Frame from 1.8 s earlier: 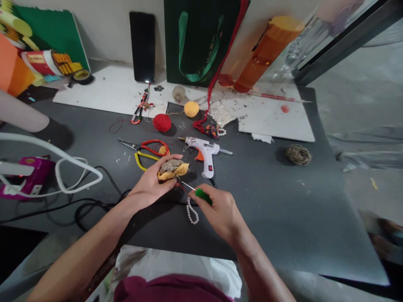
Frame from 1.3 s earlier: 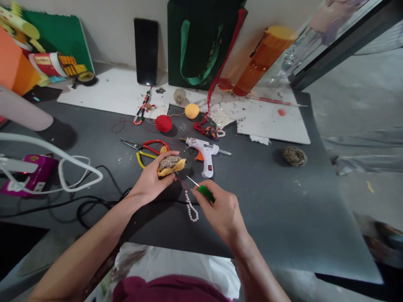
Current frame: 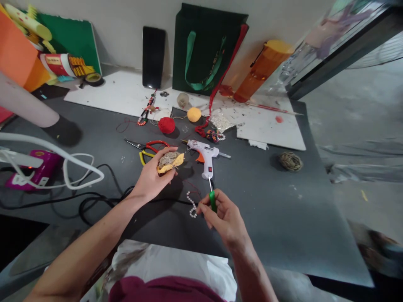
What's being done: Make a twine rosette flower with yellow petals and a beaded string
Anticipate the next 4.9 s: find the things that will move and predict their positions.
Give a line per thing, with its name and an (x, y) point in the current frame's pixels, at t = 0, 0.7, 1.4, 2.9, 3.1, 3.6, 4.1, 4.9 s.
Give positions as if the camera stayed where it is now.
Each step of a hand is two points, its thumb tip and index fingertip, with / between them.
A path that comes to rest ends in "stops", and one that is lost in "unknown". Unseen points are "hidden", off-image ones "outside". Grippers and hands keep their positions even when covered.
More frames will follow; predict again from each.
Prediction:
twine rosette with yellow petals: (170, 161) (186, 170) (189, 173) (187, 179) (185, 173) (189, 171) (186, 173) (185, 173)
green-handled crochet hook: (213, 200) (216, 211) (224, 197) (211, 189) (219, 186) (228, 190) (248, 200) (216, 204)
pearl bead string: (192, 206) (194, 208) (196, 209) (201, 211) (198, 208) (195, 200) stops
left hand: (177, 173)/(177, 151) (196, 182)/(194, 175) (188, 176)/(197, 168) (192, 180)/(186, 169) (190, 175)/(181, 164) (190, 172)/(185, 164) (194, 176)/(183, 166) (192, 174)/(185, 163)
right hand: (198, 204)/(204, 206) (203, 209)/(200, 212) (208, 189)/(208, 186) (199, 193)/(190, 186) (203, 183)/(198, 178) (216, 200)/(218, 170) (244, 194)/(220, 181) (206, 198)/(202, 193)

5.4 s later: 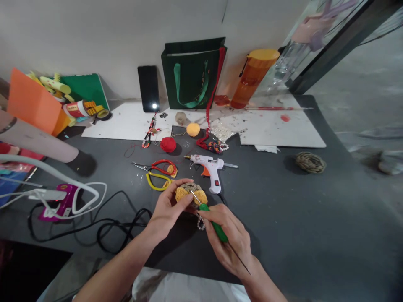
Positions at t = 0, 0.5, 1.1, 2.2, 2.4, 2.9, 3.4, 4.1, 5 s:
twine rosette with yellow petals: (191, 195) (191, 196) (190, 197) (194, 197) (193, 197) (190, 197) (190, 206) (196, 221) (196, 221)
green-handled crochet hook: (214, 223) (211, 226) (211, 228) (213, 223) (211, 223) (197, 217) (183, 227) (185, 240) (186, 238)
left hand: (196, 195)/(192, 182) (190, 189)/(192, 183) (188, 188)/(190, 183) (193, 196)/(195, 182) (195, 197)/(190, 186) (192, 194)/(187, 185) (193, 202)/(195, 195) (202, 219)/(208, 211) (201, 217)/(203, 209)
right hand: (208, 221)/(199, 217) (206, 224)/(195, 220) (206, 225)/(194, 222) (206, 222)/(197, 219) (206, 221)/(195, 219) (204, 222)/(193, 208) (219, 210)/(219, 196) (211, 197)/(199, 205) (207, 214)/(200, 206)

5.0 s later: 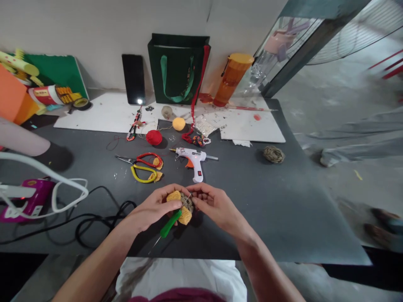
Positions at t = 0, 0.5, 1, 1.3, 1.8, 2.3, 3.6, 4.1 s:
twine rosette with yellow petals: (181, 207) (180, 209) (177, 202) (177, 200) (173, 193) (174, 193) (174, 190) (173, 188)
green-handled crochet hook: (171, 223) (169, 224) (170, 219) (172, 219) (175, 214) (178, 214) (185, 202) (186, 205)
pearl bead string: hidden hidden hidden (189, 207) hidden hidden (187, 194) (186, 195)
left hand: (185, 203)/(187, 196) (185, 204)/(190, 197) (187, 200)/(184, 193) (183, 198)/(188, 188) (180, 191)/(179, 185) (182, 191)/(179, 186) (180, 185)/(176, 181) (179, 184)/(175, 179)
right hand: (191, 200)/(184, 194) (189, 201)/(191, 200) (190, 200)/(192, 202) (191, 200)/(188, 202) (187, 209)/(178, 201) (184, 210)/(173, 203) (185, 210)/(176, 203) (190, 216)/(178, 199)

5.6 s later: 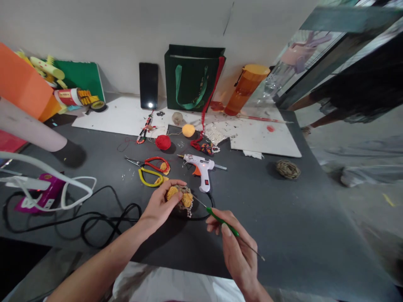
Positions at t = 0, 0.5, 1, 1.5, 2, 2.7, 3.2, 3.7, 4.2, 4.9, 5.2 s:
green-handled crochet hook: (224, 223) (204, 199) (203, 197) (205, 199) (206, 198) (205, 199) (208, 198) (207, 198) (205, 198) (204, 201) (200, 206)
left hand: (187, 193)/(184, 186) (187, 200)/(188, 185) (186, 200)/(190, 187) (186, 199)/(190, 187) (187, 201)/(192, 189) (187, 204)/(191, 191) (188, 202)/(191, 191) (187, 204)/(191, 191) (187, 203)/(192, 190) (190, 202)/(191, 191) (189, 203)/(195, 192)
right hand: (224, 227)/(213, 214) (193, 198)/(189, 195) (195, 196)/(190, 200) (194, 200)/(191, 198) (195, 200)/(192, 202) (193, 203)/(191, 203) (197, 201)/(195, 202) (193, 203)/(194, 203) (193, 203)/(192, 202) (195, 208)/(193, 212) (189, 211)/(187, 215)

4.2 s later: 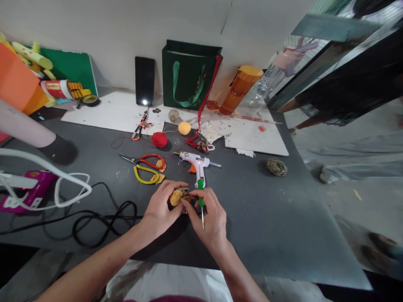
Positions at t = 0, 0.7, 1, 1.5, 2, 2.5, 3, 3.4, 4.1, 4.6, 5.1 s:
twine rosette with yellow petals: (179, 196) (178, 197) (177, 196) (174, 194) (179, 185) (180, 181) (182, 181) (183, 186) (179, 188) (178, 195) (176, 199)
green-handled crochet hook: (201, 195) (200, 197) (196, 202) (231, 194) (220, 196) stops
pearl bead string: (184, 211) (186, 210) (186, 208) (186, 204) (187, 204) (189, 192) (189, 186) (185, 207) (193, 197) (194, 188) (193, 184)
left hand: (183, 200)/(187, 187) (186, 199)/(187, 188) (185, 200)/(191, 189) (180, 189)/(185, 184) (186, 189)/(191, 182) (188, 184)/(192, 177) (186, 180)/(191, 174) (185, 179)/(192, 175) (181, 179)/(188, 177) (180, 180)/(189, 178) (179, 179)/(188, 174)
right hand: (189, 199)/(189, 198) (192, 203)/(190, 208) (186, 207)/(184, 211) (227, 203)/(216, 199) (230, 210)/(215, 209) (175, 198)/(170, 198) (173, 199)/(168, 201) (192, 199)/(194, 206) (214, 191)/(217, 189) (210, 171)/(215, 169) (207, 161)/(212, 159)

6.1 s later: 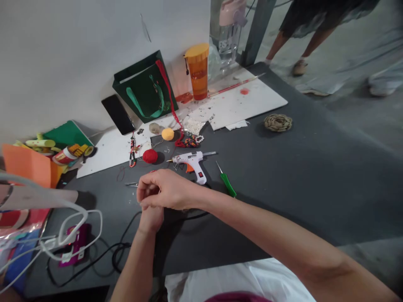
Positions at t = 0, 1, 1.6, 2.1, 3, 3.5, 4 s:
pearl bead string: hidden (176, 191) (186, 187) (177, 191) (177, 189) (177, 189) (174, 191)
left hand: (166, 185)/(167, 180) (172, 182)/(174, 196) (171, 183)/(178, 179) (176, 194)/(177, 183) (170, 189)/(171, 196) (168, 189)/(174, 191) (166, 189)/(170, 194)
right hand: (145, 206)/(143, 203) (162, 183)/(169, 176) (176, 177)/(185, 169) (178, 185)/(175, 187) (178, 182)/(174, 185) (221, 192)/(233, 194) (175, 189)/(169, 189)

